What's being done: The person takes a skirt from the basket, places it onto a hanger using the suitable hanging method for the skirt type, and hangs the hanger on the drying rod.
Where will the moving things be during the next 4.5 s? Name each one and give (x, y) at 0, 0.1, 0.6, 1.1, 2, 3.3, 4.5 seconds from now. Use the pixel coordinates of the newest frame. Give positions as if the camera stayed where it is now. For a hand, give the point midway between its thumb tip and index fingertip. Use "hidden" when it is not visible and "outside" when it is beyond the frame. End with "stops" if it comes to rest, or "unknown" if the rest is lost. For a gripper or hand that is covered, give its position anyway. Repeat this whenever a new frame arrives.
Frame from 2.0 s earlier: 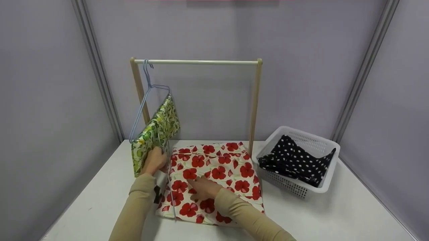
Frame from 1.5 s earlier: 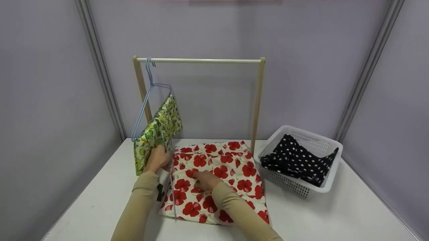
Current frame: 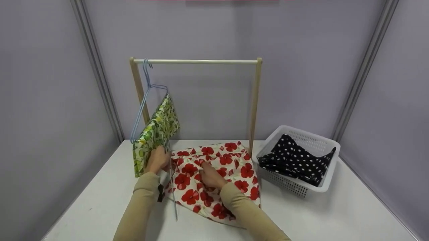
white skirt with red flowers: (218, 175) (218, 177) (210, 188) (207, 189) (211, 176) (213, 176) (214, 185)
light blue clothes hanger: (171, 174) (171, 174) (172, 174) (174, 174) (181, 173) (200, 171) (200, 171)
left hand: (167, 156) (166, 156) (166, 153) (171, 154) (180, 153) (198, 153) (201, 154)
right hand: (198, 169) (198, 168) (197, 170) (193, 176) (201, 199) (206, 183) (209, 190)

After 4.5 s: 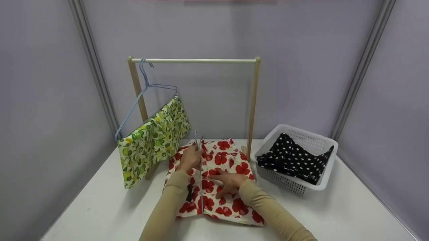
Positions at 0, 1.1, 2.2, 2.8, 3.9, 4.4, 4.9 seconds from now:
white skirt with red flowers: (214, 182) (209, 185) (207, 187) (207, 173) (205, 167) (206, 168) (208, 159)
light blue clothes hanger: (201, 169) (197, 172) (195, 172) (191, 151) (196, 140) (195, 140) (197, 132)
left hand: (202, 152) (197, 156) (196, 154) (194, 133) (200, 128) (200, 130) (196, 134)
right hand: (210, 188) (210, 191) (208, 193) (202, 178) (195, 187) (186, 193) (186, 184)

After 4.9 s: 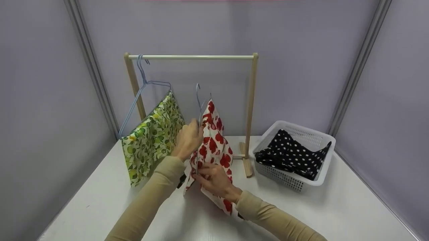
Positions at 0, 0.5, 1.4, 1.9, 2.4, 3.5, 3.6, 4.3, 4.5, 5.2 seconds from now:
white skirt with red flowers: (213, 151) (204, 148) (193, 152) (182, 150) (180, 147) (167, 132) (168, 133) (170, 139) (170, 140) hidden
light blue clothes hanger: (200, 126) (190, 122) (181, 112) (170, 107) (167, 104) (152, 88) (153, 89) (155, 98) (153, 98) hidden
left hand: (199, 128) (191, 131) (181, 124) (169, 122) (164, 120) (152, 96) (152, 96) (152, 115) (149, 116) unknown
right hand: (193, 176) (185, 172) (226, 130) (240, 117) (241, 117) unknown

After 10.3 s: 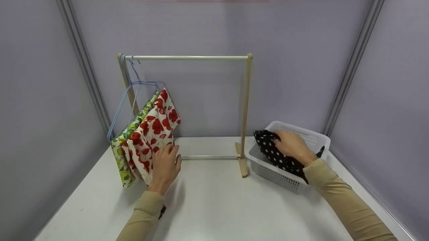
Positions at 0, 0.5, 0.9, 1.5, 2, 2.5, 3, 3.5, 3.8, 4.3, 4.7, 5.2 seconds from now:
black polka dot skirt: (282, 154) (271, 131) (257, 117) (242, 146) (247, 160) (247, 167) (242, 170) (240, 172) (238, 172) (232, 174) (224, 176) hidden
left hand: (178, 151) (178, 152) (177, 153) (174, 154) (169, 154) (168, 156) (179, 169) (186, 191) (191, 202) (186, 195) (172, 186) unknown
right hand: (273, 137) (274, 106) (263, 89) (218, 109) (193, 147) (190, 175) (190, 189) (215, 196) (231, 205) (240, 200) (245, 201) unknown

